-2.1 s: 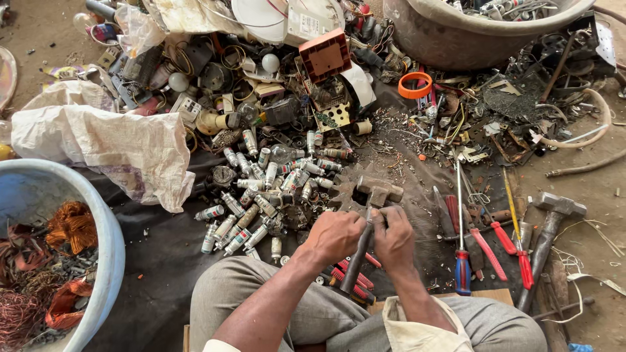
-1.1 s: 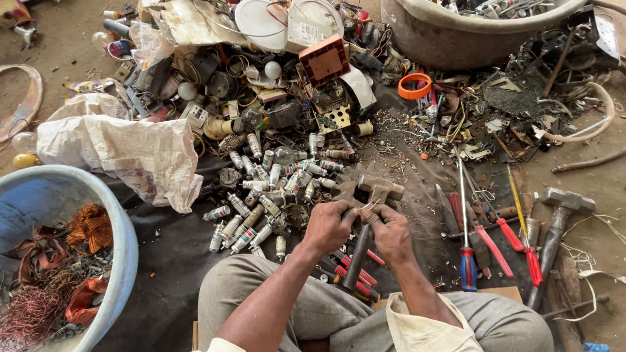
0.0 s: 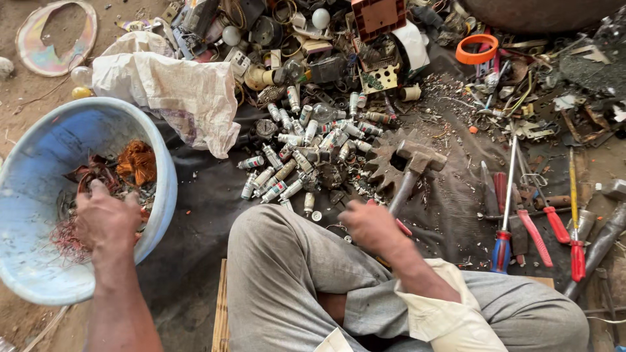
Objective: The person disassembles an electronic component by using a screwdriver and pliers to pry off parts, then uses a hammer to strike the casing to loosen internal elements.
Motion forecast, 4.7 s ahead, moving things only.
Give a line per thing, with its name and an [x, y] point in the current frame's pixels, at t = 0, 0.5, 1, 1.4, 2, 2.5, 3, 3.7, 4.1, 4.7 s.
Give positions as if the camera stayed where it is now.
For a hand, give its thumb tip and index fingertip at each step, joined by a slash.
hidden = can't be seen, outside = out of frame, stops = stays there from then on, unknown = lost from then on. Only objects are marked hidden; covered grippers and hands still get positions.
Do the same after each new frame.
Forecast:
short hammer with rusty head: [407, 186] [407, 186] [407, 186] [407, 186] [409, 195] [407, 168] [406, 176] [403, 167] stops
small cylindrical fuse: hidden [315, 169] [354, 194] [358, 195] [367, 173] [370, 165] [373, 169] [400, 191] [380, 182] hidden
left hand: [128, 191]/[107, 187] [324, 166]/[324, 164] [352, 191]/[354, 192] [357, 192]/[358, 194] [369, 174]/[366, 174] [371, 168]/[366, 173] [371, 173]/[368, 177] [398, 190]/[398, 189] [380, 180]/[377, 187] [248, 161]/[257, 148]
right hand: [346, 223]/[345, 222] [348, 205]/[350, 202] [354, 209]/[353, 205] [355, 208]/[353, 206] [406, 199]/[414, 201] [398, 201]/[412, 198] [399, 206]/[414, 196] [409, 185]/[402, 187] [420, 184]/[418, 179] [445, 166]/[420, 171]

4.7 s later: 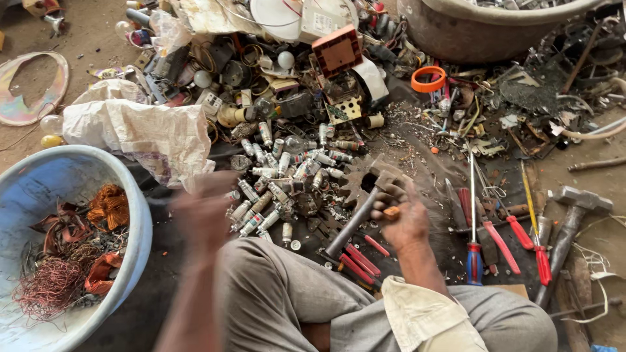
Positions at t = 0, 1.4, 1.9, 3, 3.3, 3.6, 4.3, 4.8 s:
black and yellow screwdriver: [348, 269] [348, 269] [348, 269] [348, 269] [348, 269] [345, 262] [361, 211] [365, 213]
red-handled pliers: [349, 260] [349, 260] [349, 260] [353, 246] stops
red-handled cutting pliers: [366, 239] [366, 239] [366, 239] [366, 239] [345, 224] stops
small electrical component with metal terminals: hidden [313, 162] [311, 157] [318, 156] [320, 160] [325, 163] [334, 170] [334, 172]
left hand: [217, 195]/[225, 182] [313, 166]/[316, 157] [313, 157]/[317, 151] [320, 159]/[325, 154] [322, 160]/[326, 155] [323, 164]/[326, 156] [330, 168]/[340, 162] [332, 170]/[342, 164]
right hand: [410, 183]/[388, 190] [345, 215]/[337, 204] [345, 221]/[343, 215] [353, 250]/[363, 243] [352, 244]/[359, 230] [358, 268]/[358, 262] [358, 212]/[350, 204] [364, 209]/[352, 213]

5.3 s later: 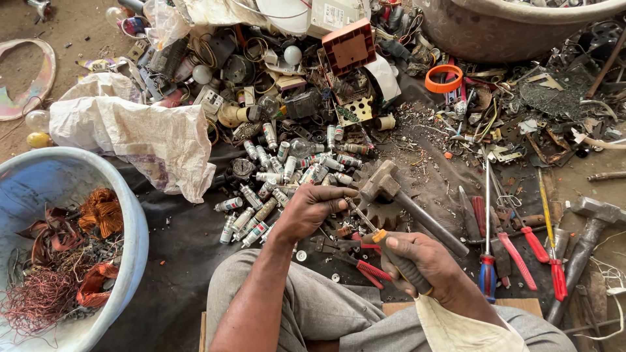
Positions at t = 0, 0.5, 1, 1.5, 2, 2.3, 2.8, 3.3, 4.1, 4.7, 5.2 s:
black and yellow screwdriver: [388, 246] [389, 237] [383, 245] [377, 241] [370, 230] [374, 224] [375, 222] [374, 220] [378, 216] stops
left hand: [349, 202]/[357, 190] [352, 204]/[363, 190] [345, 202]/[350, 195] [342, 209]/[348, 198] [336, 200]/[339, 194] [336, 198]/[341, 185] [337, 195]/[339, 182] [337, 195]/[338, 184] [337, 196]/[339, 189] stops
right hand: [392, 238]/[366, 243] [388, 242]/[379, 228] [381, 232]/[361, 239] [372, 239]/[366, 237] [367, 243]/[378, 224] [376, 245]/[388, 227] [376, 241]/[392, 216] [377, 239]/[392, 212] [384, 236]/[398, 207] [388, 236]/[397, 220] [387, 236]/[399, 217]

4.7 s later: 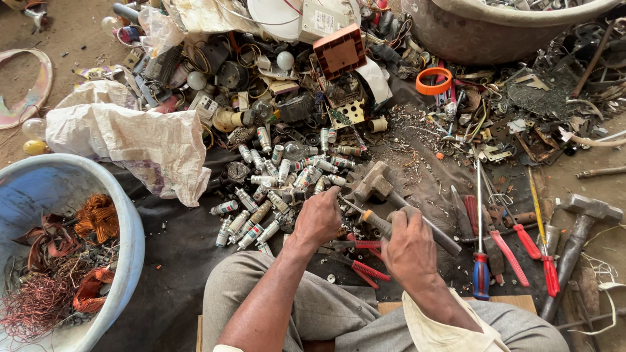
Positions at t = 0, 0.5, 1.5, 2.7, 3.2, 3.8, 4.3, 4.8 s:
black and yellow screwdriver: [374, 220] [375, 221] [378, 221] [376, 209] [386, 211] [390, 208] [375, 224] [366, 239]
small electrical component with metal terminals: [338, 196] [339, 195] [340, 198] [360, 213] [362, 212] [362, 209] [339, 189] [336, 188]
left hand: [335, 200]/[337, 191] [335, 201]/[336, 195] [338, 203]/[339, 200] [360, 223]/[359, 186] [367, 225]/[362, 185] [367, 224]/[363, 185] [333, 185]/[341, 180] [333, 186]/[341, 179]
right hand: [384, 238]/[392, 221] [383, 238]/[394, 219] [380, 236]/[392, 213] [368, 214]/[368, 209] [372, 211]/[369, 206] [373, 216]/[373, 206] [372, 233]/[366, 222] [364, 240]/[353, 240]

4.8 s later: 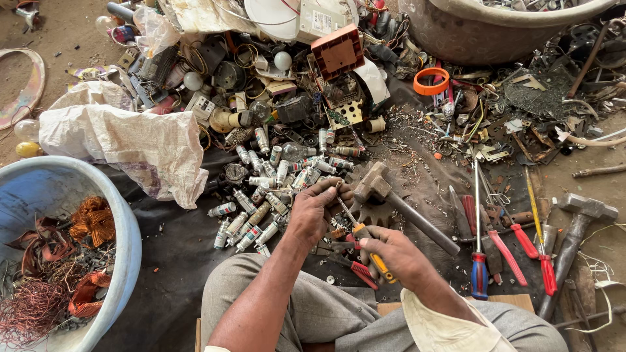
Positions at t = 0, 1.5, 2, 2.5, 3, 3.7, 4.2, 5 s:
black and yellow screwdriver: [365, 240] [373, 224] [371, 223] [370, 221] [372, 222] [372, 221] [385, 221] [380, 221]
small electrical component with metal terminals: [335, 189] [334, 198] [331, 195] [331, 195] [332, 196] [330, 195] [342, 200] [356, 205]
left hand: [332, 186]/[340, 179] [333, 192]/[338, 183] [329, 191]/[333, 183] [330, 192]/[334, 184] [330, 192]/[335, 183] [330, 193]/[337, 182] [339, 195]/[345, 190] [350, 199]/[357, 198]
right hand: [363, 241]/[352, 240] [372, 233]/[386, 217] [371, 233]/[384, 216] [374, 229]/[384, 214] [371, 232]/[387, 215] [372, 230]/[381, 214] [387, 225]/[396, 214] [365, 212]/[363, 214]

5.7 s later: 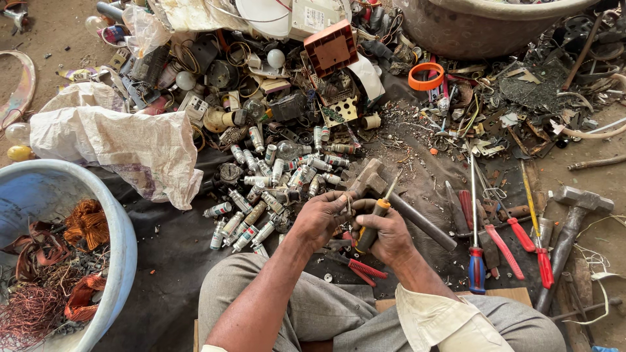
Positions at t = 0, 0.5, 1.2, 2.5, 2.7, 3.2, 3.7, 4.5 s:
short hammer with rusty head: [396, 200] [396, 200] [396, 200] [396, 200] [396, 200] [396, 200] [396, 200] [416, 202]
black and yellow screwdriver: [377, 216] [374, 217] [374, 218] [371, 220] [371, 217] [343, 255] [339, 285] [339, 285]
small dark round socket part: hidden hidden hidden hidden [286, 211] [290, 204] [306, 209] [314, 200]
left hand: [343, 196]/[352, 195] [344, 195]/[353, 194] [344, 197]/[353, 197] [271, 232]/[265, 230] [295, 222]/[288, 217] [297, 216]/[285, 198] [309, 205]/[310, 202] [321, 207]/[319, 203]
right hand: [361, 217]/[356, 206] [357, 214]/[353, 209] [360, 218]/[353, 208] [354, 222]/[351, 216] [354, 223]/[351, 216] [356, 260]/[354, 255] [381, 221]/[400, 206] [404, 222]/[408, 231]

